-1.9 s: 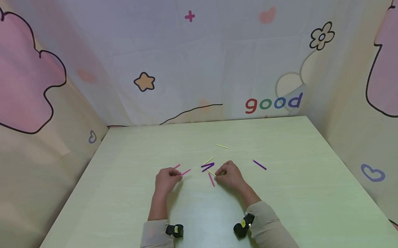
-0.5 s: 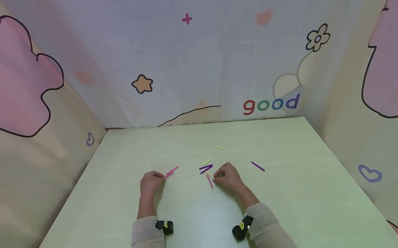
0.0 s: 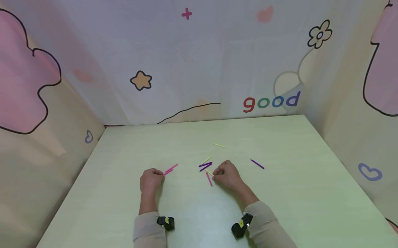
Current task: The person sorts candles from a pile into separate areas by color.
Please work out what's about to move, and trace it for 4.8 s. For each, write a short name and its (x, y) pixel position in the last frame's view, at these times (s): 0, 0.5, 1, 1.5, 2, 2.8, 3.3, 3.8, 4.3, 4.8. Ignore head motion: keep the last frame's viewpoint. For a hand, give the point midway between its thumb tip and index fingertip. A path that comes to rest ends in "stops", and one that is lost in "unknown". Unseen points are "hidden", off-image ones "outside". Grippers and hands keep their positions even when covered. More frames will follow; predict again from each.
left hand: (168, 172) (167, 172) (167, 173) (169, 172) (175, 173) (188, 173) (193, 170) (197, 169) (202, 169) (203, 169)

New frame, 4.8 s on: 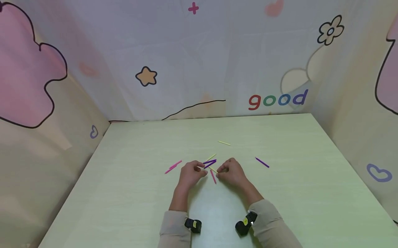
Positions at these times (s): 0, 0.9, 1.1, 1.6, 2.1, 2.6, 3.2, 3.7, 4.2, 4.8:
yellow candle: (214, 170) (214, 170) (213, 170) (213, 170) (213, 170) (214, 170) (212, 167) (213, 166) (218, 162) (223, 149)
left hand: (207, 166) (212, 172) (214, 174) (211, 176) (206, 176) stops
right hand: (218, 170) (218, 170) (218, 170) (218, 170) (220, 170) (220, 169) (220, 167) (220, 166) (224, 160) (229, 149)

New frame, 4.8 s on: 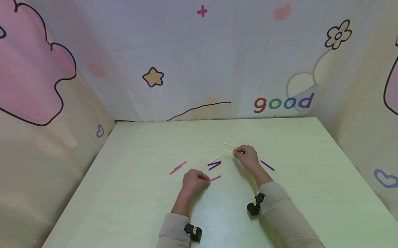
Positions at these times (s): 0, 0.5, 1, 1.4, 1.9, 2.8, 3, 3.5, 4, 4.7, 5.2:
right hand: (234, 150) (236, 145) (237, 148) (238, 149) (238, 148) (228, 154) (225, 155) (221, 158) stops

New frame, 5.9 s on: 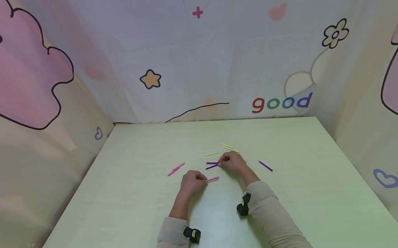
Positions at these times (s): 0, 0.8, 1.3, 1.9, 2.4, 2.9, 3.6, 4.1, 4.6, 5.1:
pink candle: (213, 179) (199, 175) (193, 175) (185, 173) (178, 172) (175, 173) stops
purple candle: (212, 163) (213, 162) (214, 161) (214, 161) (214, 160) (214, 160) (213, 160) (213, 158) (217, 159) (223, 163)
left hand: (208, 177) (195, 174) (190, 174) (182, 172) (176, 172) (173, 173) (172, 174) (175, 174) (177, 173) (180, 172)
right hand: (220, 160) (221, 159) (222, 158) (223, 159) (222, 159) (222, 159) (221, 159) (221, 157) (225, 158) (231, 162)

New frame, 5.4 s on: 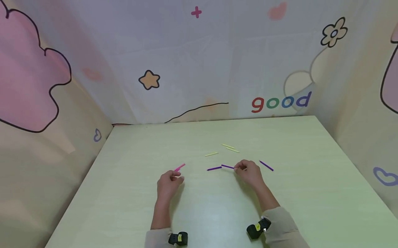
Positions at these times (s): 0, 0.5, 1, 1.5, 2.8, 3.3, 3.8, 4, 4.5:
purple candle: (228, 167) (239, 167) (251, 169) (262, 169) (271, 170) stops
left hand: (186, 173) (193, 169) (200, 169) (207, 167) (213, 167) (213, 169) stops
right hand: (236, 166) (246, 167) (257, 169) (267, 170) (276, 172) stops

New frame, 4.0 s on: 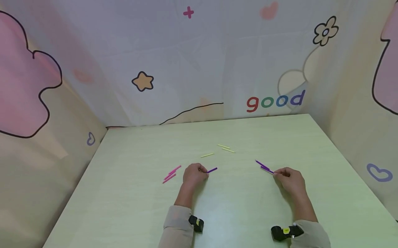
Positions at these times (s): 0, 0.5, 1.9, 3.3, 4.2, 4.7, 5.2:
right hand: (272, 171) (272, 171) (271, 171) (247, 167) (225, 168) (220, 170) (219, 171)

